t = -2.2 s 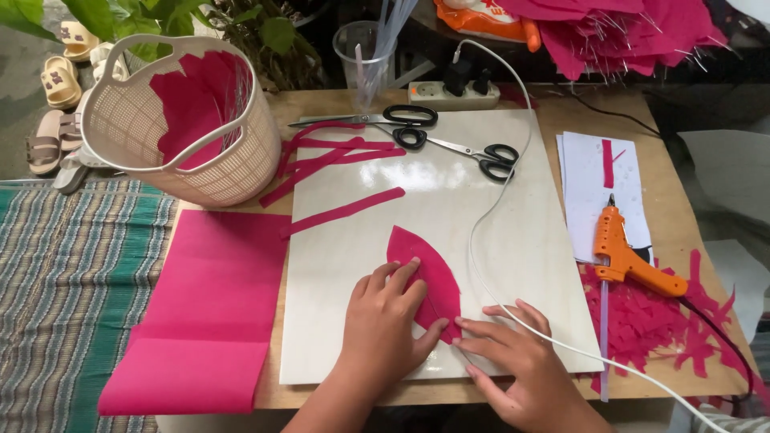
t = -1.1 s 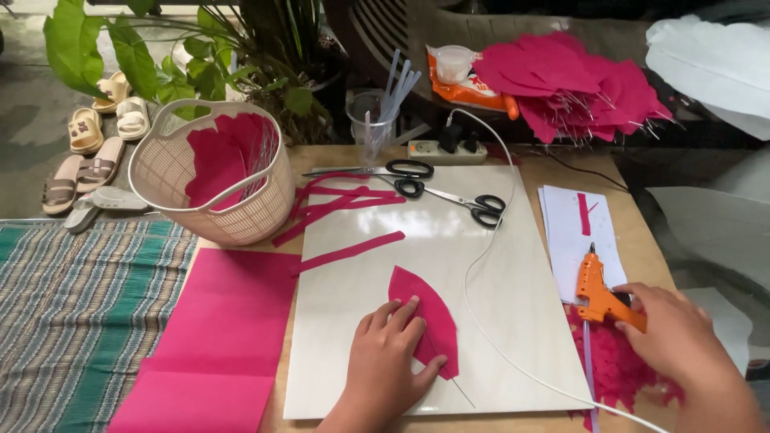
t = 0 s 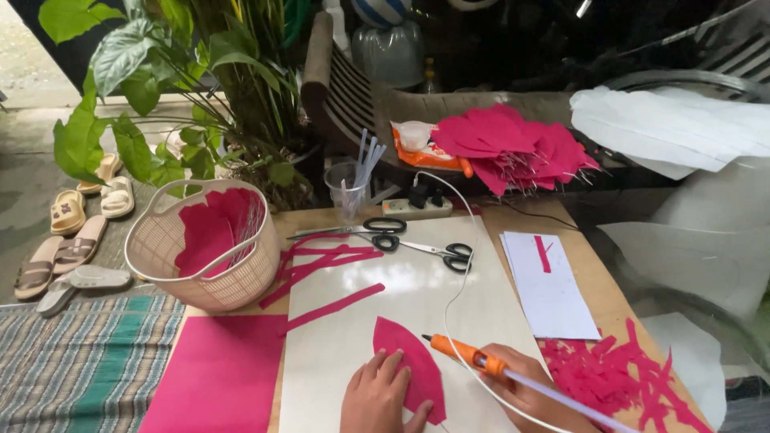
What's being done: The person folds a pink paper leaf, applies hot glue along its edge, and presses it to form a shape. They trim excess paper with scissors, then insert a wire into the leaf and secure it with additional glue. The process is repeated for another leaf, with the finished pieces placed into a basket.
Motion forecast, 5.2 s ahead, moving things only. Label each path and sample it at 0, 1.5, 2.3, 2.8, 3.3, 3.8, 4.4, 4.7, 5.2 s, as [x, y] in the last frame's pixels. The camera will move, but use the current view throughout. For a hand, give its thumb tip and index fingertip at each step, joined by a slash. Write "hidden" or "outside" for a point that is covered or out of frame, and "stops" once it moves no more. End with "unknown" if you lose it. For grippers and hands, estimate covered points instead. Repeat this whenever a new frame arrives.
orange hot glue gun: [472, 356] [434, 340] [435, 341] [432, 342] [431, 342] [433, 344] [452, 371] [454, 376] [469, 342]
right hand: [482, 380]/[474, 363] [445, 356]/[447, 364] [446, 355]/[447, 363] [442, 357]/[447, 367] [444, 358]/[449, 370] [444, 359]/[451, 366] [474, 396]/[469, 355] [475, 397]/[466, 362] [478, 357]/[474, 337]

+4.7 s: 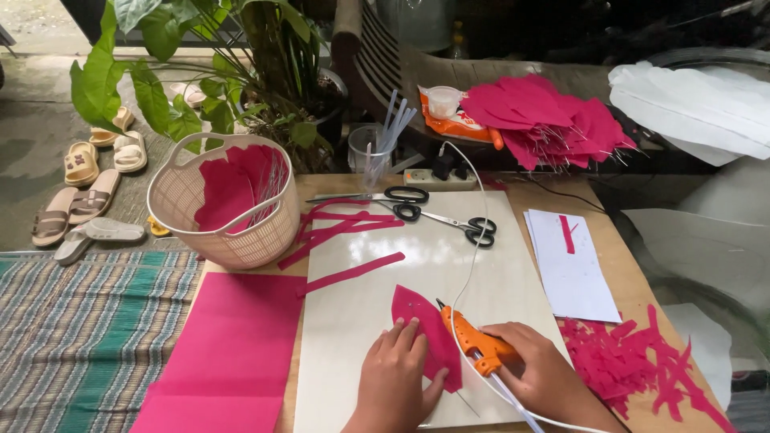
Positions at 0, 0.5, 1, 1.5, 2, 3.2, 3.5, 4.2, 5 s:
orange hot glue gun: [476, 343] [491, 309] [505, 284] [602, 294] [587, 298] stops
pink paper strip: [353, 272] [353, 272] [353, 272] [353, 272] [353, 272] [354, 269] [369, 289] [452, 376] [448, 360]
right hand: [491, 365]/[483, 331] [495, 327]/[491, 308] [514, 303]/[498, 294] [621, 321]/[603, 311] [619, 323]/[605, 294] [406, 263]/[408, 261] [422, 272]/[425, 267] [450, 324]/[447, 321] [424, 301]/[423, 296]

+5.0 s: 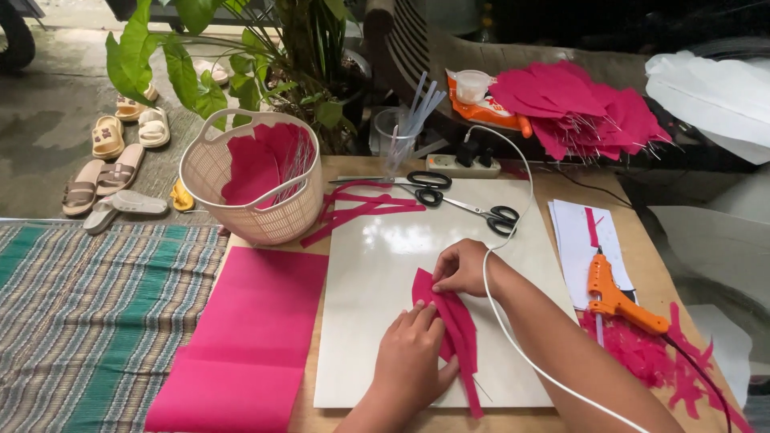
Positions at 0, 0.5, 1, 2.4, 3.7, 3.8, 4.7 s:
left hand: [452, 353]/[438, 325] [452, 353]/[438, 326] [451, 353]/[437, 326] [450, 353]/[437, 324] [439, 343]/[439, 326] [439, 338]/[438, 327] [437, 337]/[435, 306]
right hand: [440, 290]/[439, 285] [438, 289]/[442, 281] [433, 286]/[441, 285] [433, 279]/[448, 284] [463, 363]/[462, 329] [467, 364]/[462, 330] [465, 372]/[459, 348]

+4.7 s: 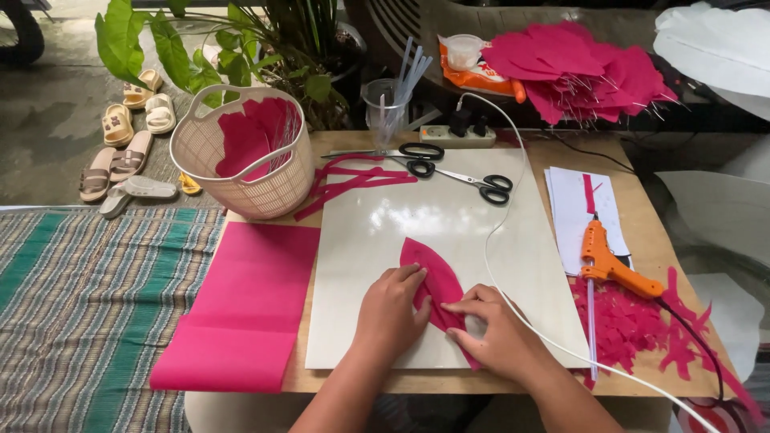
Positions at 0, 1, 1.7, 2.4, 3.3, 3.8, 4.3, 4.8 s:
pink paper strip: [448, 310] [448, 313] [446, 306] [412, 257] [401, 226] [387, 217] stops
thin metal wire: hidden hidden hidden [448, 301] [443, 293] [446, 297] [443, 289] [441, 286]
left hand: [424, 302]/[422, 273] [425, 290]/[419, 268] [409, 275]/[417, 276] [407, 246]/[406, 244] [392, 221]/[397, 218] [399, 250]/[412, 237] [403, 276]/[410, 260] [404, 280]/[409, 260]
right hand: [451, 334]/[447, 313] [476, 359]/[476, 352] [479, 349]/[479, 344] [478, 324]/[475, 314] [472, 322]/[474, 321] [480, 323]/[478, 322] [464, 311]/[463, 305] [462, 304]/[465, 306]

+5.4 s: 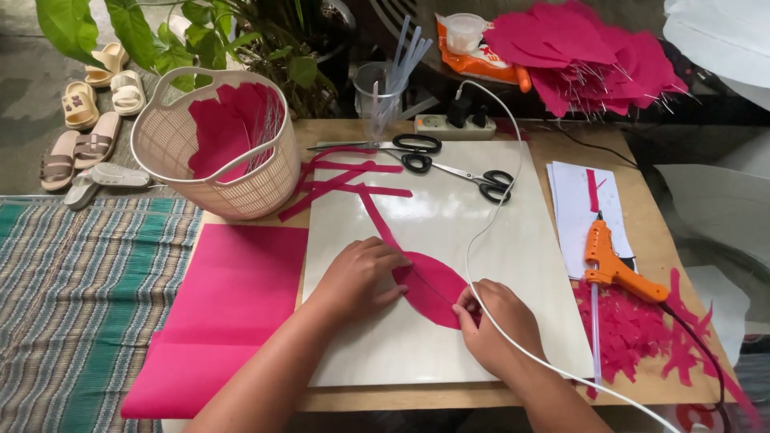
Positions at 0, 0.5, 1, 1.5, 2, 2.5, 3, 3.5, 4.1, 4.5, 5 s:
thin metal wire: [440, 295] [439, 292] [436, 283] [435, 280] [430, 276] [432, 278] [438, 281] [444, 286] stops
right hand: [462, 311]/[463, 315] [460, 310]/[459, 302] [454, 292]/[454, 290] [452, 291]/[450, 288] [445, 283]/[444, 285] [441, 285]/[438, 284] [452, 294]/[447, 291] [468, 311]/[465, 313] [476, 315]/[470, 313] [485, 323]/[479, 321] [489, 323]/[485, 325]

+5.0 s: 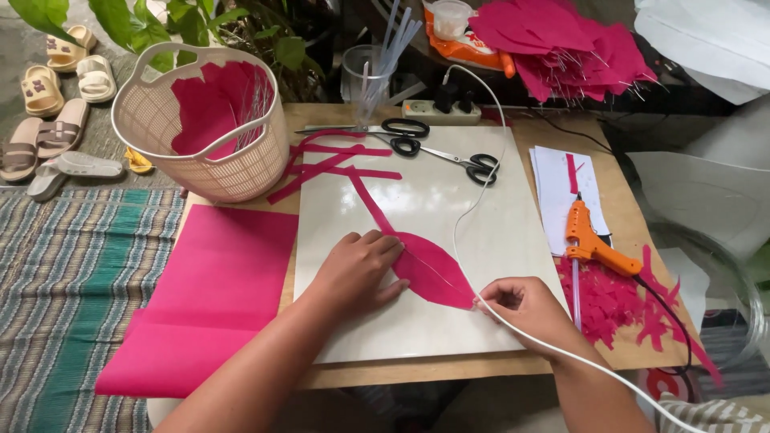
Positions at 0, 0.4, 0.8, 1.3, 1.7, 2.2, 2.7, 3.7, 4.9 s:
thin metal wire: [439, 275] [439, 275] [438, 273] [437, 274] [435, 269] [433, 272] [432, 273] [431, 274] [441, 303]
left hand: [403, 279]/[399, 245] [403, 279]/[399, 245] [404, 280]/[399, 245] [405, 280]/[400, 245] [404, 281]/[400, 247] [405, 282]/[400, 246] [406, 282]/[400, 246] [402, 282]/[403, 248] [386, 240]/[392, 210]
right hand: [482, 307]/[477, 309] [484, 312]/[476, 305] [488, 312]/[473, 307] [484, 308]/[482, 315] [461, 288]/[452, 279] [456, 288]/[454, 291] [459, 290]/[449, 289] [458, 290]/[441, 282] [447, 321]/[433, 295]

